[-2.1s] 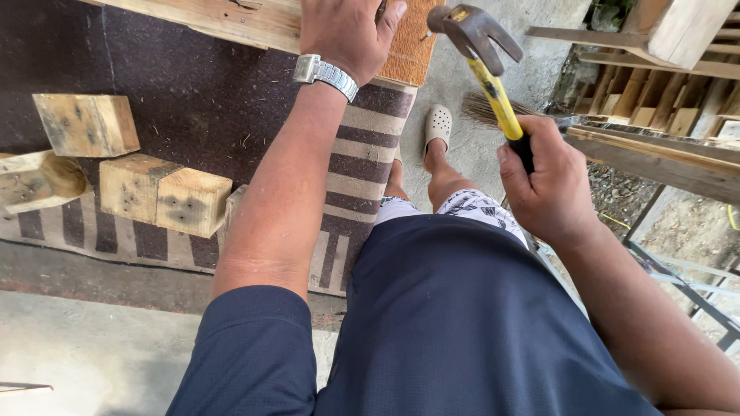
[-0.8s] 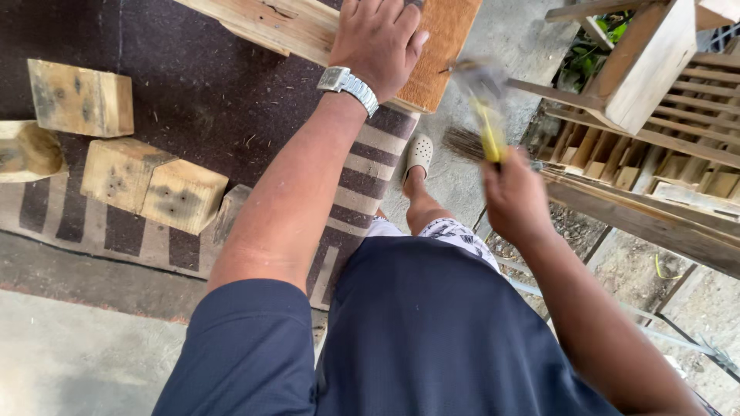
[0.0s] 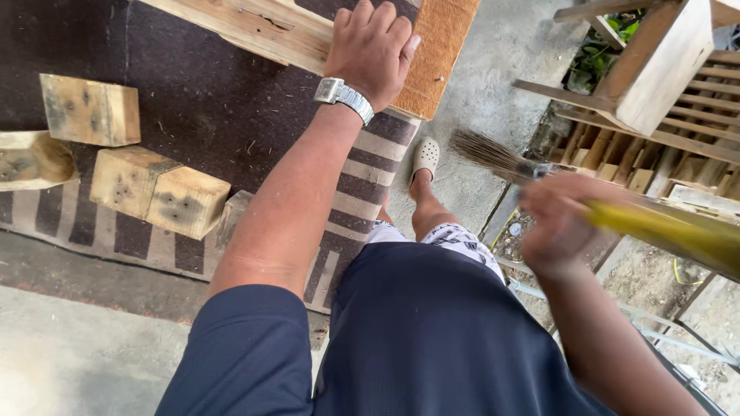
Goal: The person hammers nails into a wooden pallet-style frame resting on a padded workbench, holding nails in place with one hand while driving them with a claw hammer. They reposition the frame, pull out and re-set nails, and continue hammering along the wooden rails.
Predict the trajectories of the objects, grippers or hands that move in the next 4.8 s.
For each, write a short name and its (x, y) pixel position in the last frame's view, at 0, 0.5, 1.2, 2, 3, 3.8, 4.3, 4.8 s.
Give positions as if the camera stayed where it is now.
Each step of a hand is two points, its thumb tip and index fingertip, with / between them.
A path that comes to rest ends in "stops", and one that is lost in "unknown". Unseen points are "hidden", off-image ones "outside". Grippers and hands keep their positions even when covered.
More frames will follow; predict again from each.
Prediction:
claw hammer with yellow and black handle: (659, 229) (473, 126) (671, 207) (476, 148) (470, 149) (470, 148) (437, 173) (417, 188)
bunch of dark nails: hidden hidden hidden hidden hidden (366, 189) (397, 199) (404, 212)
left hand: (416, 37)/(400, 40) (417, 34)/(404, 37) (408, 29)/(410, 24) (403, 62)/(406, 45) (399, 141)/(396, 67) (353, 170)/(358, 155) (389, 181)/(393, 173) (396, 195)/(402, 184)
right hand: (539, 189)/(531, 181) (494, 169)/(502, 177) (538, 185)/(535, 179) (482, 194)/(496, 192) (473, 190)/(484, 189) (471, 190)/(481, 192) (420, 238)/(442, 230) (422, 233)/(426, 232)

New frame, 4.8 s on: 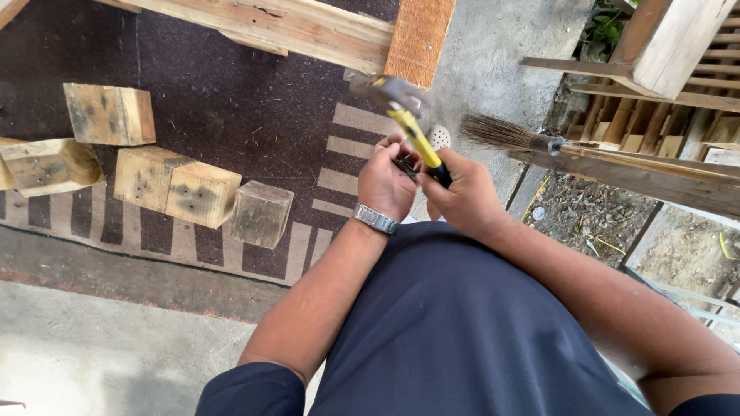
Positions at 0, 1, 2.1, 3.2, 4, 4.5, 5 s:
claw hammer with yellow and black handle: (413, 129) (460, 78) (464, 90) (626, 128) (453, 64) (528, 84) (584, 93)
left hand: (396, 148)/(400, 137) (404, 61)/(408, 54) (386, 60)/(395, 41) outside outside outside outside
right hand: (423, 176)/(427, 175) (469, 144)/(473, 122) (474, 145)/(481, 141) (540, 156)/(531, 152) (467, 125)/(478, 131) (488, 138)/(491, 143) (484, 120)/(483, 118)

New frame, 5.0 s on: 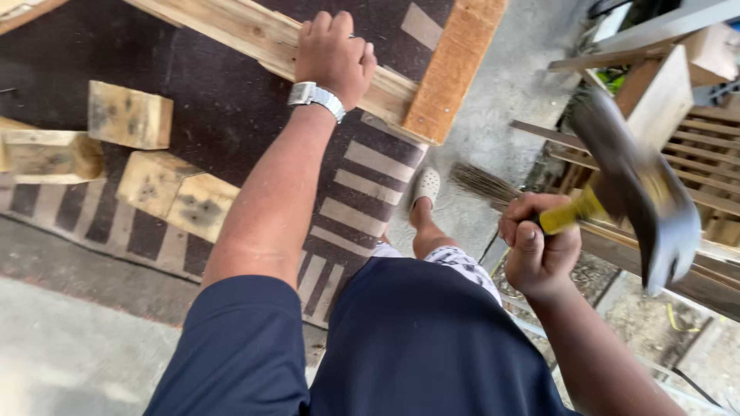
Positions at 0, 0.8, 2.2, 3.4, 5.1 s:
claw hammer with yellow and black handle: (590, 205) (494, 232) (502, 212) (507, 145) (467, 136)
bunch of dark nails: hidden (378, 184) hidden hidden (351, 33)
left hand: (371, 48)/(357, 58) (378, 168)/(379, 154) (450, 110)/(454, 106) (414, 103)/(417, 48) (352, 33)/(357, 31)
right hand: (502, 209)/(499, 204) (499, 263)/(502, 266) (506, 247)/(508, 245) (512, 196)/(517, 190) (470, 176)/(483, 182)

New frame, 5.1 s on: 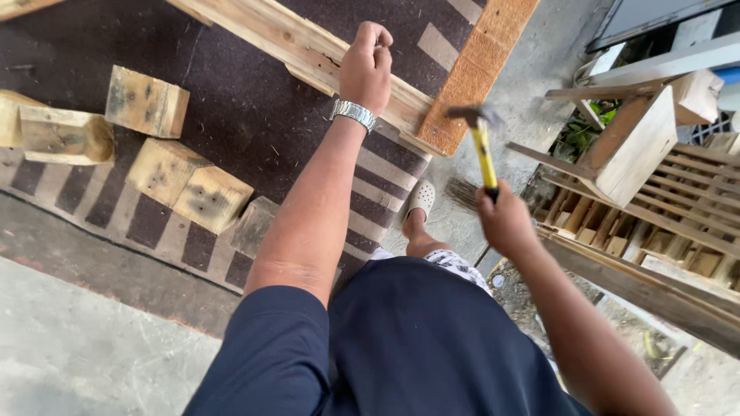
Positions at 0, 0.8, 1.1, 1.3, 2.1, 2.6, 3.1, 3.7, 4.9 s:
claw hammer with yellow and black handle: (482, 153) (488, 151) (502, 153) (541, 148) (668, 22) outside outside outside outside
bunch of dark nails: (379, 45) (384, 40) (393, 43) (389, 40) outside outside outside hidden hidden
left hand: (380, 45)/(385, 44) (390, 40)/(393, 38) (399, 42)/(408, 32) (392, 41)/(400, 30) outside outside outside outside outside
right hand: (483, 192)/(494, 198) (511, 192)/(514, 196) (523, 193)/(525, 185) (560, 175)/(560, 174) (675, 53)/(671, 65) outside outside outside outside

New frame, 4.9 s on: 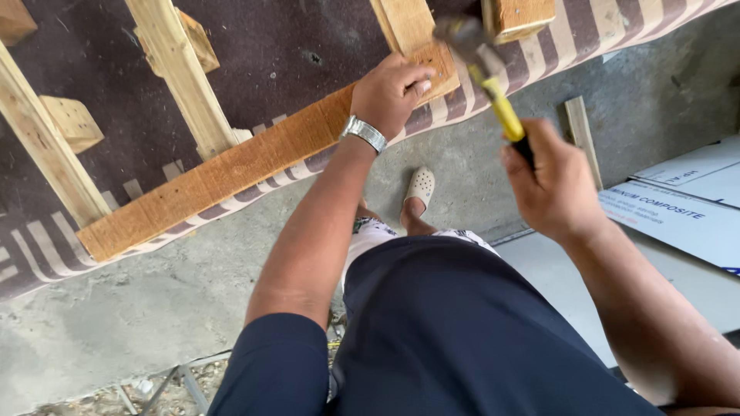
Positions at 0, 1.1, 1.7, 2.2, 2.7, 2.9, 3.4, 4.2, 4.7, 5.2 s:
claw hammer with yellow and black handle: (497, 98) (709, 105) (655, 125) (510, 122) (474, 114) (522, 78) (542, 56) (472, 89) (528, 103) (450, 113)
left hand: (424, 77)/(427, 70) (323, 62)/(321, 73) (321, 65)/(319, 76) (320, 67)/(319, 75) (320, 62)/(320, 74) (321, 66)/(320, 76) (319, 67)/(319, 73) (316, 63)/(315, 73) stops
right hand: (511, 151)/(516, 138) (602, 136)/(595, 126) (528, 140)/(530, 143) (503, 146)/(510, 154) (490, 153)/(506, 155) (526, 148)/(536, 146) (495, 119)/(503, 121) (486, 136)/(496, 139) (492, 132)/(496, 136) (473, 135)/(481, 130)

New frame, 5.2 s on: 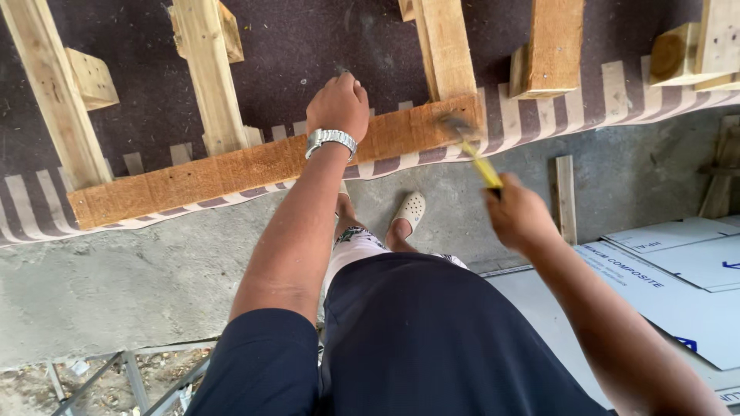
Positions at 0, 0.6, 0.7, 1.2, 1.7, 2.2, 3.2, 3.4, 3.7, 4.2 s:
claw hammer with yellow and black handle: (479, 162) (508, 97) (518, 76) (346, 3) (271, 22) (271, 22) hidden hidden hidden hidden
pale wooden rail with attached blocks: (208, 53) (208, 53) (208, 53) (208, 53) (192, 52) (205, 80) (194, 63) (203, 64) (206, 69) (216, 82)
left hand: (356, 84)/(352, 93) (355, 109)/(353, 98) (348, 139)/(344, 127) (239, 236)/(216, 216) (196, 194)/(173, 142) (201, 200)/(185, 150) (175, 25)/(184, 16) (179, 13)/(192, 8) (178, 12)/(196, 8) (184, 12)/(201, 23)
right hand: (498, 187)/(505, 184) (512, 154)/(521, 145) (518, 140)/(527, 125) (387, 55)/(375, 19) (199, 106)/(222, 103) (241, 136)/(257, 136) (227, 206)/(263, 172) (223, 201)/(258, 169) stops

